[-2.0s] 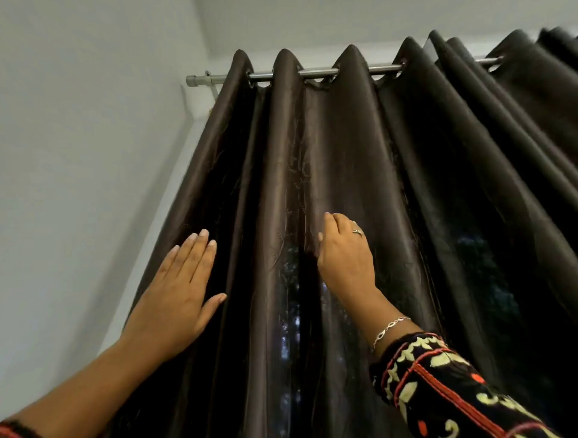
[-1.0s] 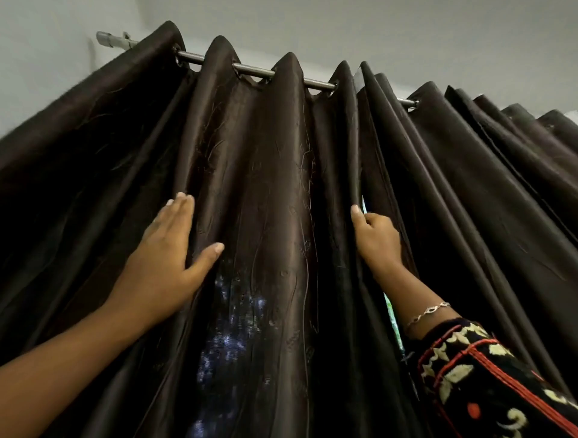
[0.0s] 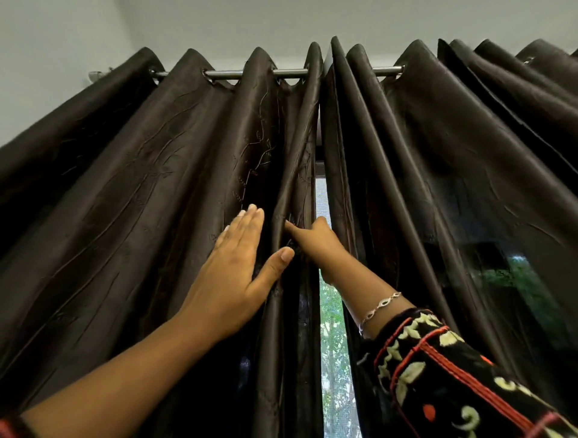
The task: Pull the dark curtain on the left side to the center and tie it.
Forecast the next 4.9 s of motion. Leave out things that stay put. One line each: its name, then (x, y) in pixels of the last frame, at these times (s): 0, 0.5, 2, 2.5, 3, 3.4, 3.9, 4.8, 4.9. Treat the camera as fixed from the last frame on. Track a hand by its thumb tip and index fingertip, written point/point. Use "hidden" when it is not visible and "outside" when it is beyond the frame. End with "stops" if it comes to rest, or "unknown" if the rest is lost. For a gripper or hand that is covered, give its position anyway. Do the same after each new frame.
dark brown eyelet curtain panel: (181, 244) (200, 241) hidden (249, 252) (256, 252) (238, 239) (242, 247) (269, 244) (265, 243)
left hand: (294, 261)/(264, 198) (290, 282)/(273, 219) unknown
right hand: (277, 219)/(305, 226) (348, 221)/(347, 217) unknown

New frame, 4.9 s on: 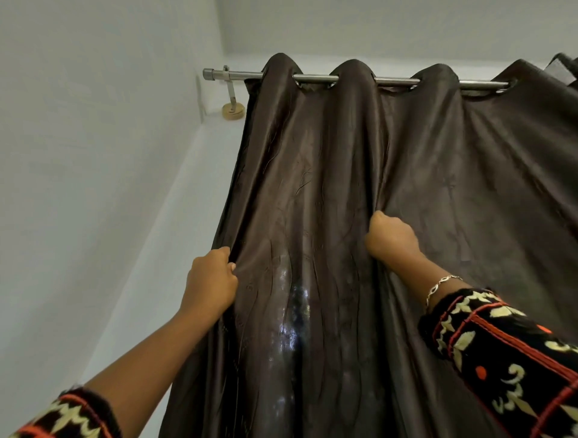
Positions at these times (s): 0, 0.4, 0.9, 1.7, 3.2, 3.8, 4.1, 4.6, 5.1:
dark brown eyelet curtain panel: (375, 248) (363, 241) (370, 253) (360, 261) (346, 262) (276, 234) (298, 240) (369, 231) (338, 254)
left hand: (226, 258)/(225, 271) (223, 254)/(227, 260) (217, 256)/(216, 264) (223, 266)/(220, 278) (228, 262)/(231, 274) (216, 255)/(219, 256) (229, 255)/(234, 258) (410, 267)/(417, 270) (358, 284)/(364, 281)
right hand: (373, 228)/(378, 225) (296, 207)/(297, 205) (366, 198)/(369, 200) (399, 218)/(400, 214) (462, 227)/(466, 226) (317, 199)/(311, 198) (354, 228)/(352, 223) (414, 251)/(412, 251) (409, 276)/(403, 262)

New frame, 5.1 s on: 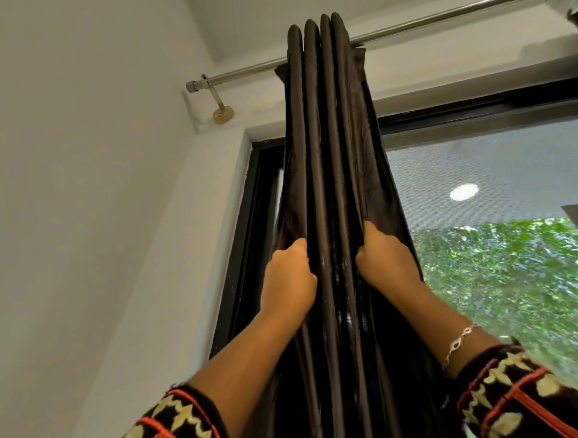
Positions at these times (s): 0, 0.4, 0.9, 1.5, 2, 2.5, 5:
dark brown eyelet curtain panel: (339, 235) (292, 242) (336, 338) outside outside outside outside
left hand: (299, 260)/(307, 256) (250, 267)/(262, 271) (273, 331)/(282, 323) outside/(233, 396) outside outside unknown
right hand: (365, 246)/(363, 232) (304, 247)/(311, 234) (391, 308)/(391, 303) outside outside outside outside

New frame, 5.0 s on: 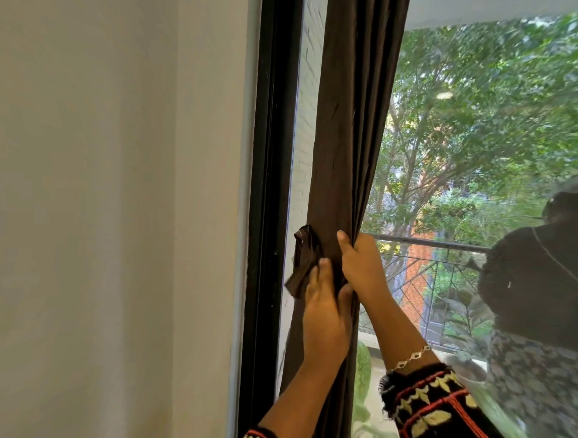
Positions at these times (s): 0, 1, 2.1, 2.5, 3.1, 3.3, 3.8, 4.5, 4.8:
dark brown eyelet curtain panel: (336, 212) (338, 222) (335, 222) (327, 221) (323, 219) (321, 216) (318, 221) (326, 220) (331, 212)
brown fabric curtain tie: (303, 257) (303, 257) (303, 257) (303, 257) (303, 257) (303, 257) (356, 257) (332, 261) (343, 263)
left hand: (351, 282)/(326, 258) (318, 241)/(327, 236) (305, 250)/(309, 239) (315, 250)/(316, 232) (326, 250)/(338, 255) (326, 248)/(339, 258) (317, 246)/(301, 224) (301, 269)/(331, 241) (345, 231)/(342, 238)
right hand: (338, 229)/(339, 250) (321, 256)/(327, 248) (337, 258)/(338, 245) (341, 288)/(348, 252) (348, 284)/(336, 273) (359, 252)/(356, 237) (342, 249)/(340, 263) (330, 245)/(323, 251) (333, 246)/(329, 267)

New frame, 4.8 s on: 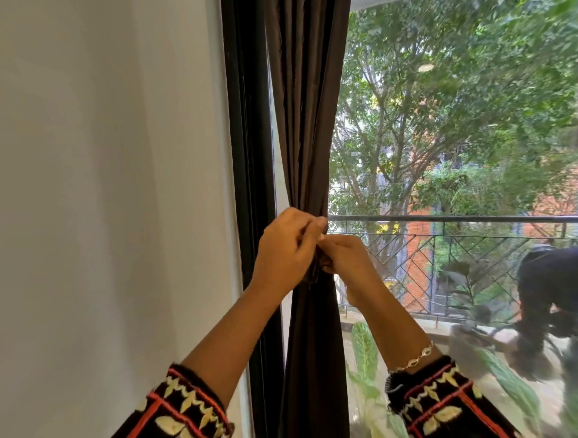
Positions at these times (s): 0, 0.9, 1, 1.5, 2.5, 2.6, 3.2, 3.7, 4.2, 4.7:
dark brown eyelet curtain panel: (308, 199) (314, 200) (312, 193) (306, 191) (309, 212) (309, 212) (315, 209) (315, 212) (327, 304) (327, 304)
brown fabric curtain tie: (318, 248) (321, 225) (317, 221) (308, 220) (311, 245) (308, 244) (313, 236) (319, 232) stops
left hand: (322, 216)/(323, 224) (317, 236)/(319, 238) (317, 241)/(313, 242) (305, 236)/(305, 226) (297, 247)/(307, 240) (297, 248)/(300, 240) (286, 237)/(289, 232) (307, 294)/(300, 299) (319, 263)/(291, 222) (309, 164)/(282, 117)
right hand: (316, 233)/(311, 255) (332, 210)/(319, 214) (324, 201)/(314, 206) (305, 206)/(315, 209) (313, 251)/(310, 246) (316, 249)/(312, 247) (348, 240)/(344, 245) (317, 284)/(319, 281) (322, 268)/(341, 240) (328, 168)/(355, 122)

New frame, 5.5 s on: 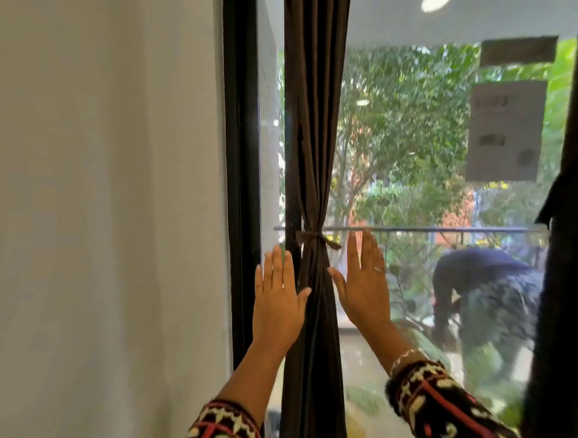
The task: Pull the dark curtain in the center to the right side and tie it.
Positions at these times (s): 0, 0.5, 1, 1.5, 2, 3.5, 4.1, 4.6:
dark brown eyelet curtain panel: (558, 289) (558, 289) (558, 289) (558, 289) (558, 289) hidden (324, 45) (428, 50)
left hand: (305, 281)/(282, 256) (375, 416)/(346, 371) outside/(549, 410) outside outside unknown
right hand: (332, 265)/(354, 235) (409, 401)/(431, 366) outside outside outside unknown

